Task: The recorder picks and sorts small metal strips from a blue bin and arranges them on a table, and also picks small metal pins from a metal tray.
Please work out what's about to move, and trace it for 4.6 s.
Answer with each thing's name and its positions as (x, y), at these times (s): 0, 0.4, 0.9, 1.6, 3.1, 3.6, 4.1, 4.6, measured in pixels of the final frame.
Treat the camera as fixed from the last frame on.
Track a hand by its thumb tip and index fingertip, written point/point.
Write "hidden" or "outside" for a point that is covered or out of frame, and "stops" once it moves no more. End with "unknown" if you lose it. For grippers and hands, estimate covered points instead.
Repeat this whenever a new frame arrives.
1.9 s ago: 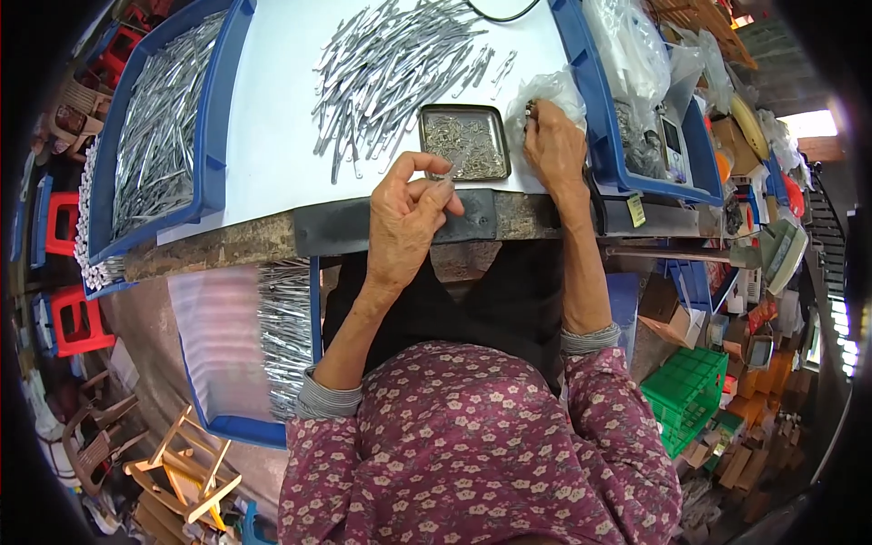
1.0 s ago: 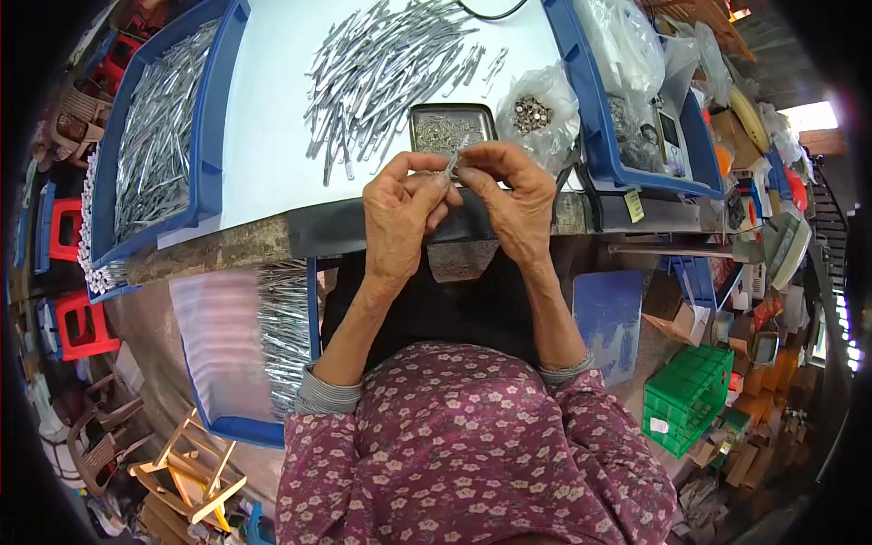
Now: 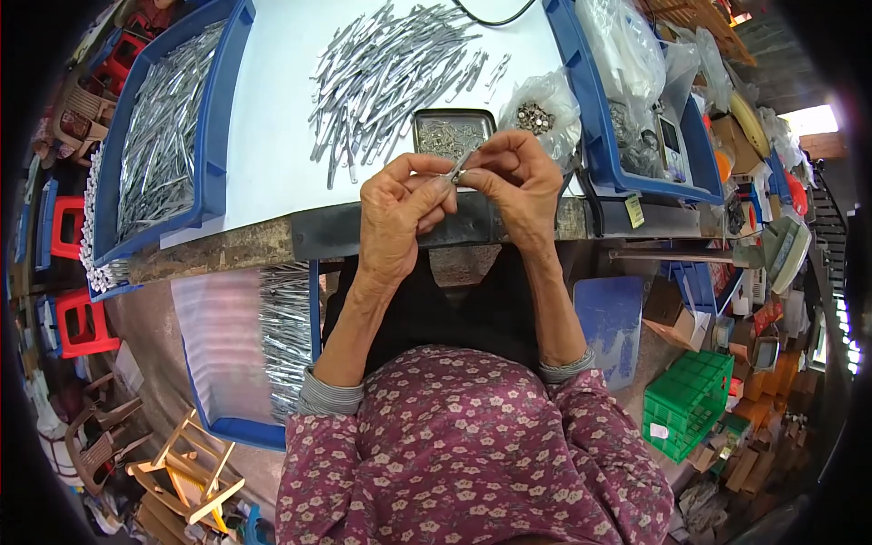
thin silver metal strip: (456, 166) (439, 149) (432, 141) (419, 143) hidden hidden (270, 154) (270, 154)
thin silver metal strip: (334, 154) (334, 154) (334, 154) (334, 154) (334, 154) (334, 154) (350, 156) (367, 159)
left hand: (445, 179)/(451, 167) (432, 165)/(436, 156) (427, 151)/(433, 143) (420, 152)/(423, 141) (318, 145)/(322, 134) (290, 139)/(293, 128) (335, 143)/(335, 127) (388, 152)/(389, 128)
right hand: (469, 172)/(485, 148) (452, 154)/(466, 128) (442, 148)/(449, 131) (439, 143)/(434, 140) (440, 147)/(441, 125) (473, 162)/(476, 151) (455, 149)/(463, 142) (472, 144)/(476, 142)

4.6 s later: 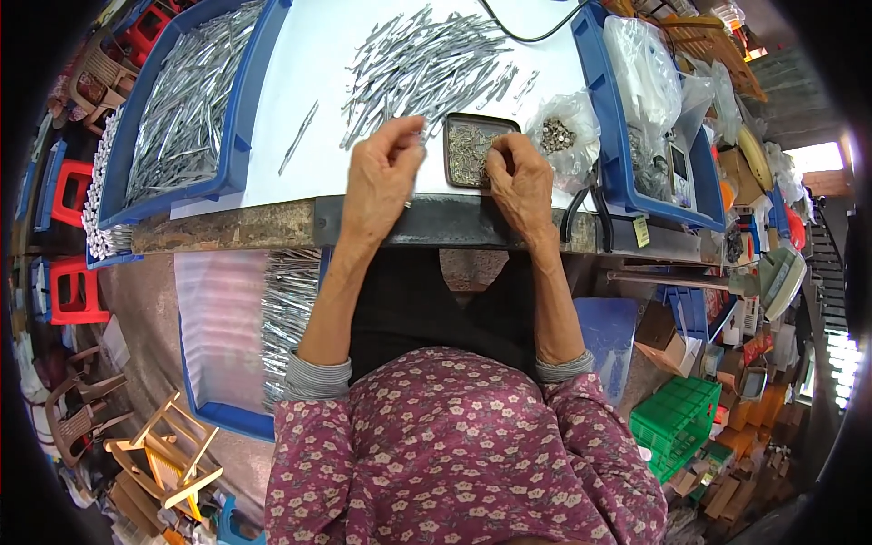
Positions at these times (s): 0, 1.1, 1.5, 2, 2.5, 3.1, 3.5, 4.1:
thin silver metal strip: (396, 153) (480, 155) stops
left hand: (419, 149)/(421, 126) (476, 164)/(478, 155) (473, 162)/(474, 153) (472, 164)/(472, 156) (473, 165)/(470, 160) (472, 167)/(471, 166) stops

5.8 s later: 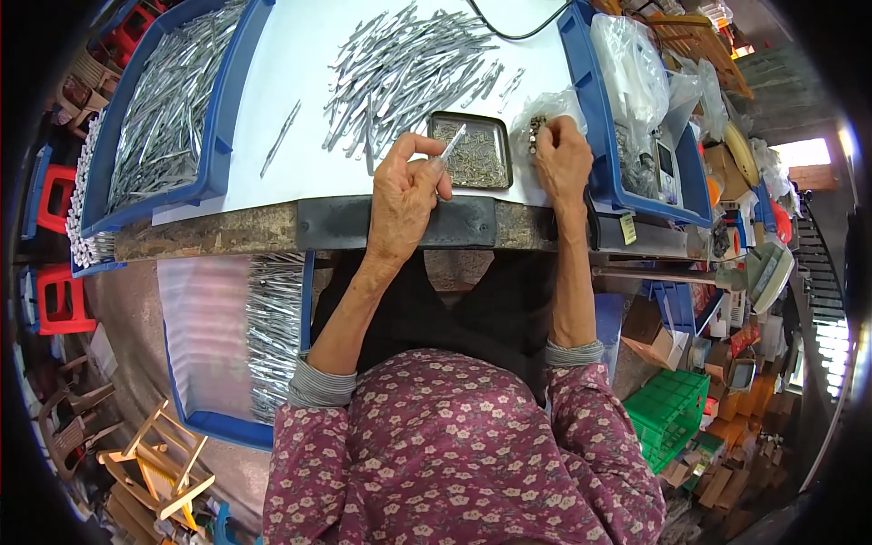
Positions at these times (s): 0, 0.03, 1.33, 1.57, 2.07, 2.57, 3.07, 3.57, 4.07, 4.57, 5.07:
thin silver metal strip: (447, 150) (447, 150) (464, 158) (455, 153) (455, 152) (452, 154) (448, 156) (277, 122) (270, 138) stops
thin silver metal strip: (369, 142) (369, 142) (369, 142) (369, 142) (369, 142) (369, 142) (369, 142) (369, 142) (356, 129) (343, 115) (440, 140)
left hand: (442, 162)/(444, 153) (444, 162)/(446, 153) (451, 167)/(459, 162) (451, 164)/(456, 159) (446, 158)/(453, 155) (448, 157)/(452, 154) (437, 160)/(442, 156) (269, 131)/(271, 119) (369, 128)/(360, 116) (346, 129)/(346, 106) (438, 144)/(448, 142)
right hand: (545, 130)/(548, 132) (547, 130)/(549, 132) (472, 163)/(487, 142) (466, 156)/(478, 133) (475, 141)/(468, 132) (457, 149)/(474, 125) (457, 136)/(467, 115) (474, 156)/(477, 140) (483, 160)/(483, 146) (469, 153)/(472, 149) (478, 151)/(482, 149)

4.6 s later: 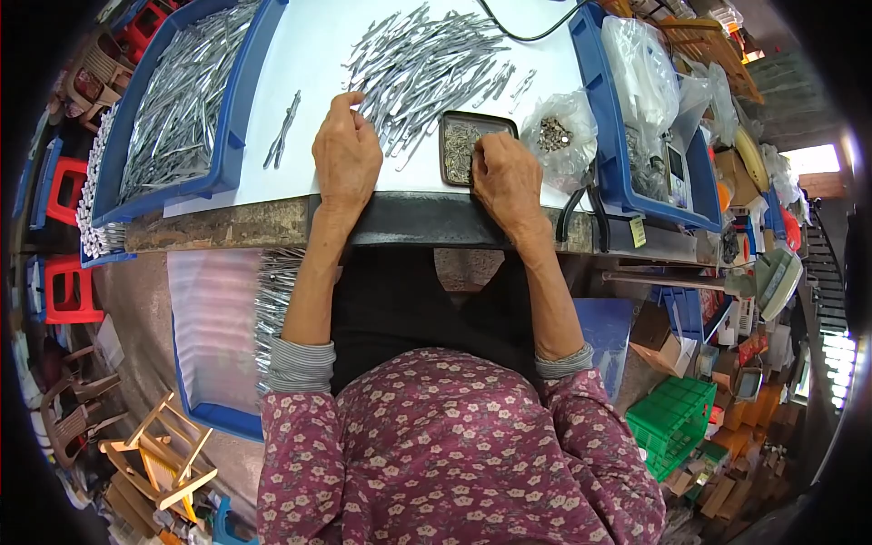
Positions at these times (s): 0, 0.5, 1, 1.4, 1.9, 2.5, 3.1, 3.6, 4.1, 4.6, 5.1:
thin silver metal strip: (357, 112) (453, 137) (474, 127) (473, 125) (472, 124) (474, 141) (481, 148) (476, 153) (478, 154) (478, 150) (473, 166)
left hand: (360, 125)/(361, 103) (450, 142)/(461, 141) (474, 141)/(474, 132) (474, 143)/(474, 131) (479, 144)/(477, 126) (469, 154)/(472, 143) (469, 163)/(473, 159) (471, 164)/(469, 160) (470, 164)/(469, 160) (466, 162)/(468, 160) (474, 166)/(475, 172)
right hand: (481, 153)/(484, 149) (490, 150)/(494, 148) (489, 153)/(490, 150) (490, 153)/(488, 147) (488, 147)/(486, 146) (492, 145)/(490, 137) (487, 157)/(495, 149) (486, 159)/(496, 153) (486, 158)/(498, 149) (501, 145)/(497, 132) (493, 132)/(490, 146)

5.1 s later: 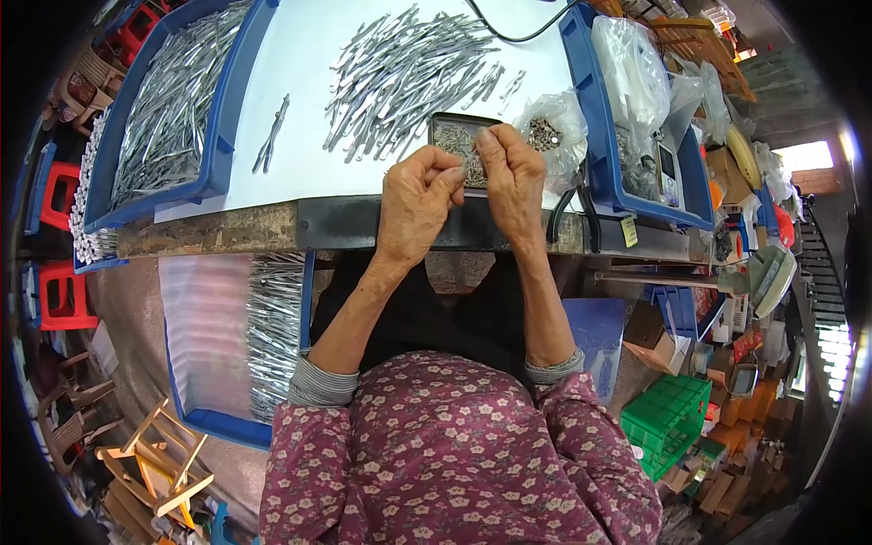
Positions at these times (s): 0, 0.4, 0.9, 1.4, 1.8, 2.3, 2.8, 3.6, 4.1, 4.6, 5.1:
right hand: (479, 134)/(477, 148) (480, 135)/(484, 159) (543, 142)/(542, 134) (529, 137)/(533, 134) (531, 135)/(538, 135) (537, 136)/(535, 136) (522, 151)/(518, 143) (469, 170)/(475, 152) (472, 167)/(487, 147) (468, 160)/(480, 135) (472, 157)/(480, 136)

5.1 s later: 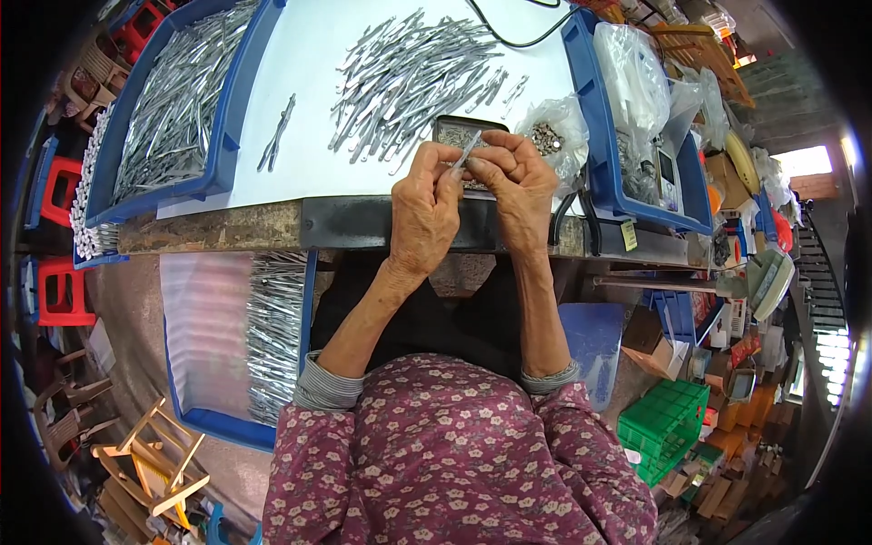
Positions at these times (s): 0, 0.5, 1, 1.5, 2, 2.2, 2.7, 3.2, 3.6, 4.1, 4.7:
right hand: (478, 159)/(485, 139) (478, 154)/(481, 143) (479, 152)/(487, 141) (485, 157)/(491, 144) (475, 161)/(476, 156) (471, 163)/(476, 156) (474, 167)/(488, 153) (475, 159)/(491, 136) (474, 155)/(482, 135) (475, 154)/(478, 141) (485, 143)/(473, 133)

